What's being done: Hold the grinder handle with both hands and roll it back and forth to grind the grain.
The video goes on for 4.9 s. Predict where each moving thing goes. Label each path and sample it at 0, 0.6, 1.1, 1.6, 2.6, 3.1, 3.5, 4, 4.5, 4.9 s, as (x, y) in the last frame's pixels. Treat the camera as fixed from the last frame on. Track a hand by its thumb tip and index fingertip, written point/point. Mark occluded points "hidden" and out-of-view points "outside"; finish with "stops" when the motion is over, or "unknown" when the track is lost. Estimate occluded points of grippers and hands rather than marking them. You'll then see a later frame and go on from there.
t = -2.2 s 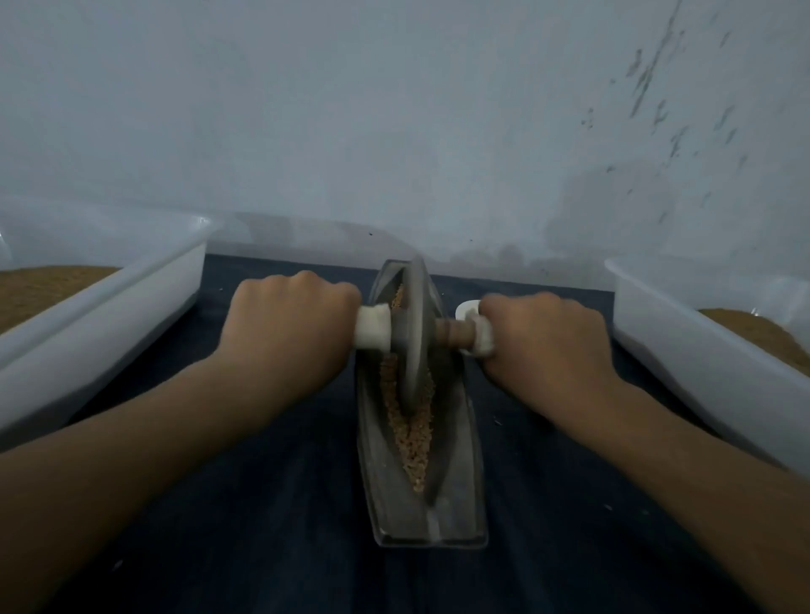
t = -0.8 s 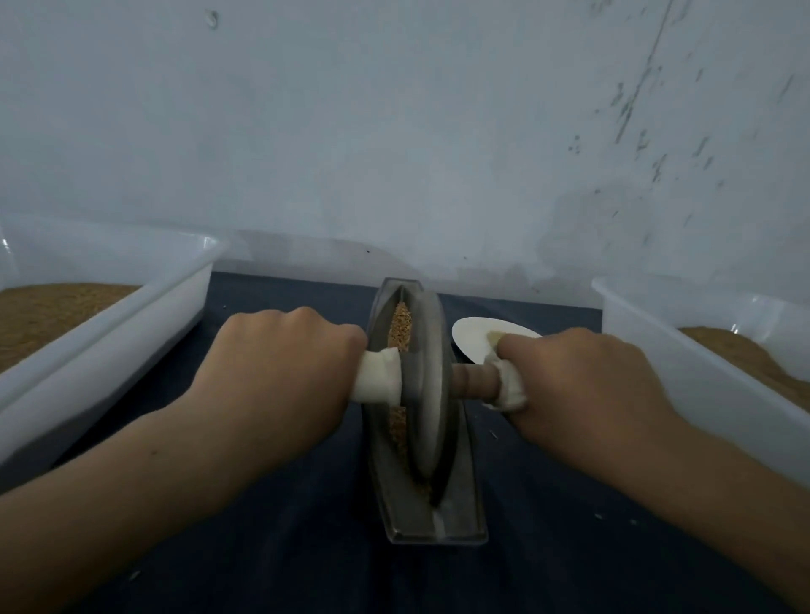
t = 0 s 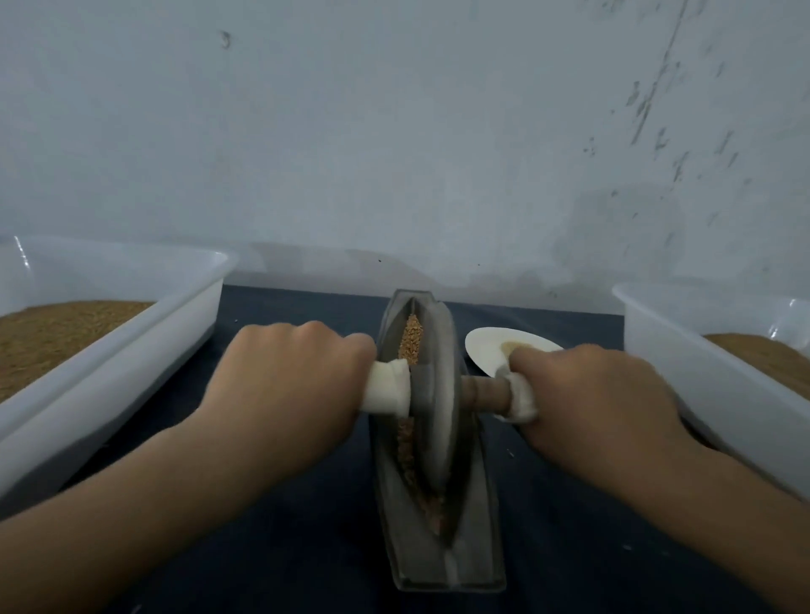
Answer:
metal grinding wheel with wrapped handles: (438, 392) (448, 405) (422, 334) (411, 322) (427, 323) (423, 357) (417, 343) (424, 320) (439, 394) (416, 321)
left hand: (323, 398)/(330, 376) (317, 416)/(322, 388) (369, 326)/(360, 323) (366, 329)/(358, 323) (367, 313)/(370, 308) (355, 351)/(355, 346) (356, 337)/(352, 334) (356, 320)/(354, 316) (324, 397)/(323, 381) (360, 322)/(346, 317)
right hand: (519, 407)/(541, 395) (531, 423)/(558, 415) (489, 337)/(502, 336) (491, 327)/(497, 326) (470, 343)/(480, 342) (490, 376)/(499, 369) (475, 344)/(485, 340) (464, 329)/(477, 324) (519, 408)/(538, 395) (466, 320)/(478, 317)

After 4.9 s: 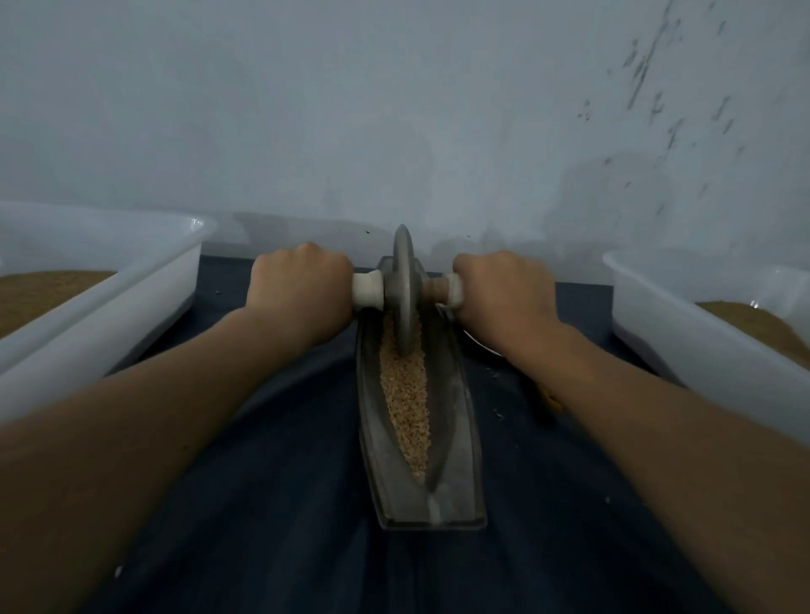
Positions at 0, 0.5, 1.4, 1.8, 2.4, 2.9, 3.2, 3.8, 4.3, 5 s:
metal grinding wheel with wrapped handles: (404, 290) (416, 313) (400, 279) (435, 366) (414, 338) (405, 282) (421, 362) (414, 318) (411, 289) (407, 300)
left hand: (346, 291)/(331, 286) (343, 300)/(339, 297) (349, 285)/(339, 279) (320, 371)/(322, 343) (341, 336)/(330, 323) (351, 286)/(343, 278) (320, 372)/(312, 354) (343, 303)/(339, 300) (350, 285)/(344, 280) (344, 301)/(340, 294)
right hand: (455, 289)/(467, 286) (462, 317)/(483, 314) (451, 290)/(463, 276) (511, 385)/(534, 369) (485, 345)/(496, 341) (456, 293)/(466, 287) (509, 378)/(532, 362) (472, 325)/(487, 322) (455, 305)/(468, 297) (464, 311)/(474, 304)

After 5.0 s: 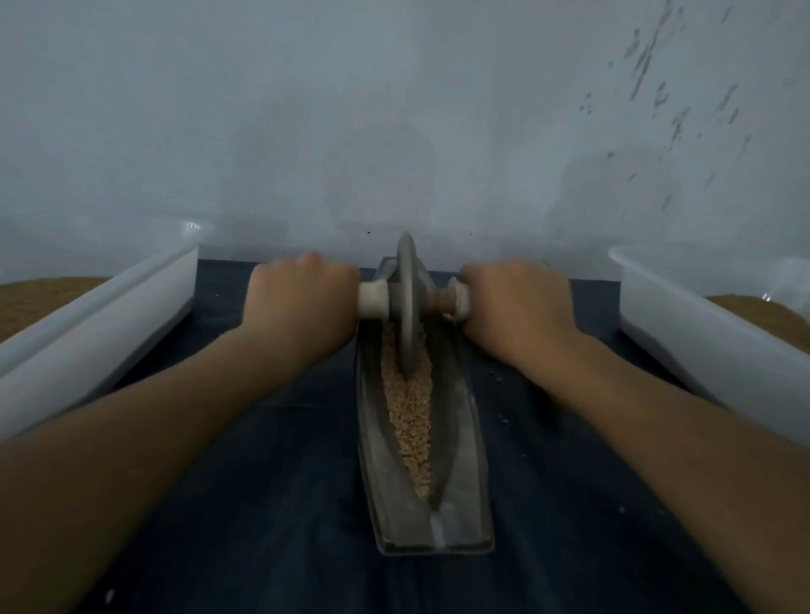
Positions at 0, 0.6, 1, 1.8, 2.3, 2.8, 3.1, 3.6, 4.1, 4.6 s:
metal grinding wheel with wrapped handles: (408, 300) (418, 339) (409, 329) (419, 356) (414, 286) (418, 348) (410, 299) (403, 316) (438, 368) (408, 312)
left hand: (343, 302)/(340, 296) (333, 333)/(328, 327) (338, 327)/(334, 320) (328, 356)/(328, 340) (351, 278)/(349, 271) (324, 344)/(325, 331) (348, 294)/(344, 288) (333, 317)/(331, 312) (308, 360)/(318, 333) (342, 299)/(338, 293)
right hand: (467, 310)/(477, 303) (488, 353)/(505, 347) (472, 332)/(485, 326) (496, 367)/(522, 360) (459, 300)/(470, 298) (498, 366)/(524, 362) (464, 308)/(477, 305) (478, 320)/(495, 313) (508, 382)/(534, 382) (471, 320)/(480, 312)

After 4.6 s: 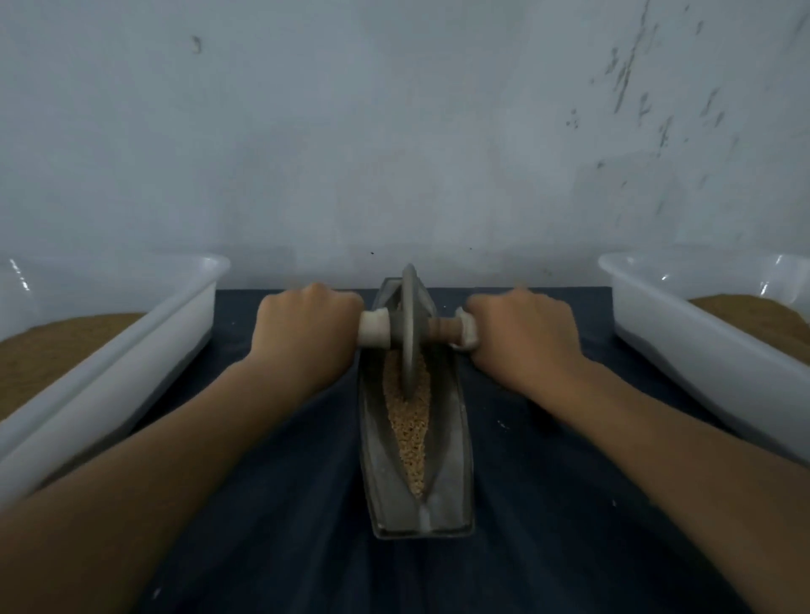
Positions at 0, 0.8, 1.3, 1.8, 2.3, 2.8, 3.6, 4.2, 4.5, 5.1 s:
metal grinding wheel with wrapped handles: (410, 329) (418, 348) (407, 305) (417, 366) (423, 383) (408, 306) (407, 325) (406, 296) (429, 381) (409, 361)
left hand: (348, 321)/(344, 315) (345, 340)/(344, 329) (350, 306)/(346, 300) (325, 371)/(326, 359) (319, 395)/(322, 378) (359, 305)/(354, 298) (348, 322)/(344, 318) (352, 299)/(347, 292) (318, 395)/(318, 375) (340, 376)/(332, 363)
right hand: (469, 333)/(478, 325) (485, 352)/(499, 351) (457, 309)/(471, 303) (498, 367)/(516, 362) (507, 378)/(538, 375) (465, 304)/(472, 301) (462, 323)/(477, 316) (458, 302)/(466, 296) (506, 382)/(529, 377) (493, 377)/(503, 361)

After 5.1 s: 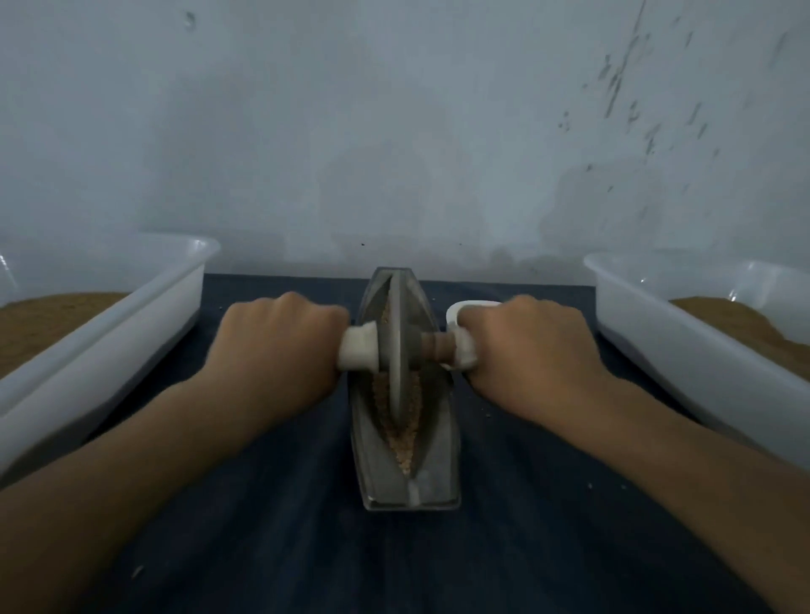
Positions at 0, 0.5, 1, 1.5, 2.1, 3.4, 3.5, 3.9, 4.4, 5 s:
metal grinding wheel with wrapped handles: (399, 348) (402, 289) (402, 349) (407, 362) (400, 323) (394, 289) (393, 310) (398, 329) (395, 354) (394, 313)
left hand: (329, 361)/(322, 347) (340, 288)/(339, 282) (311, 350)/(317, 334) (309, 369)/(314, 347) (332, 321)/(326, 316) (333, 294)/(329, 288) (331, 311)/(325, 304) (307, 339)/(307, 328) (290, 384)/(294, 363) (326, 319)/(317, 317)
right hand: (479, 366)/(490, 351) (438, 304)/(452, 300) (480, 362)/(486, 348) (491, 367)/(510, 359) (461, 329)/(469, 321) (464, 296)/(461, 290) (462, 311)/(467, 307) (476, 334)/(483, 328) (477, 364)/(495, 353) (460, 310)/(460, 299)

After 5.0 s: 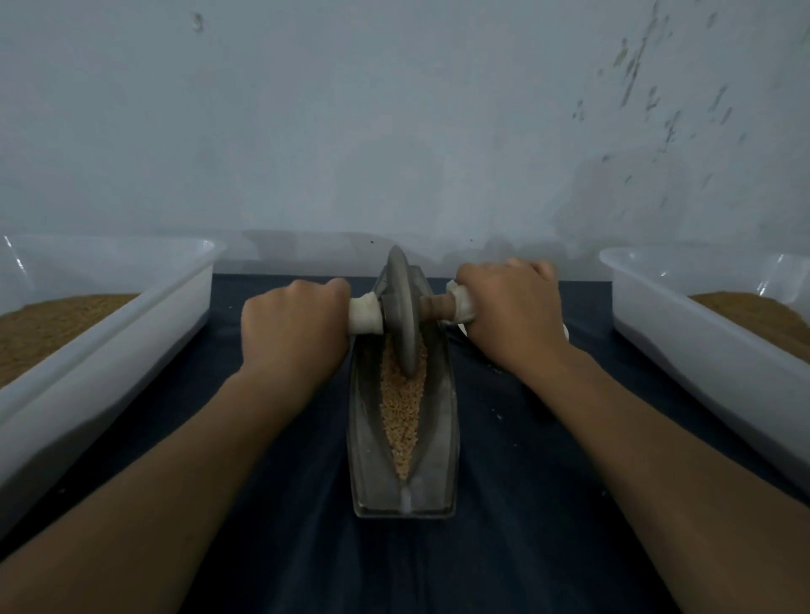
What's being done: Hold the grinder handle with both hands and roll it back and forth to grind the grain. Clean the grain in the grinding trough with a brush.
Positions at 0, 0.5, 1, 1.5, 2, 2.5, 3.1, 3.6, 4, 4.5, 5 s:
metal grinding wheel with wrapped handles: (401, 310) (365, 270) (344, 258) (344, 256) (263, 226) (265, 249) (283, 247) (285, 245) (286, 245) (284, 244) (280, 243)
orange-handled brush: (546, 391) (546, 391) (546, 391) (546, 391) (524, 347) (464, 249) (437, 264) (426, 292) (416, 288) (417, 282) (425, 287)
boat-shaped metal grinding trough: (402, 403) (402, 403) (402, 391) (414, 389) stops
left hand: (333, 317)/(323, 315) (330, 329)/(323, 327) (351, 333)/(346, 341) (356, 334)/(352, 338) (303, 294)/(295, 299) (295, 300)/(284, 311) (307, 300)/(294, 307) stops
right hand: (470, 307)/(469, 296) (469, 263)/(472, 246) (429, 339)/(434, 350) (433, 339)/(432, 349) (524, 365)/(552, 367) (494, 251)/(485, 240) (457, 263)/(443, 256) (443, 267)/(437, 280) (415, 277)/(410, 284) (406, 277)/(409, 290) (416, 262)/(425, 296)

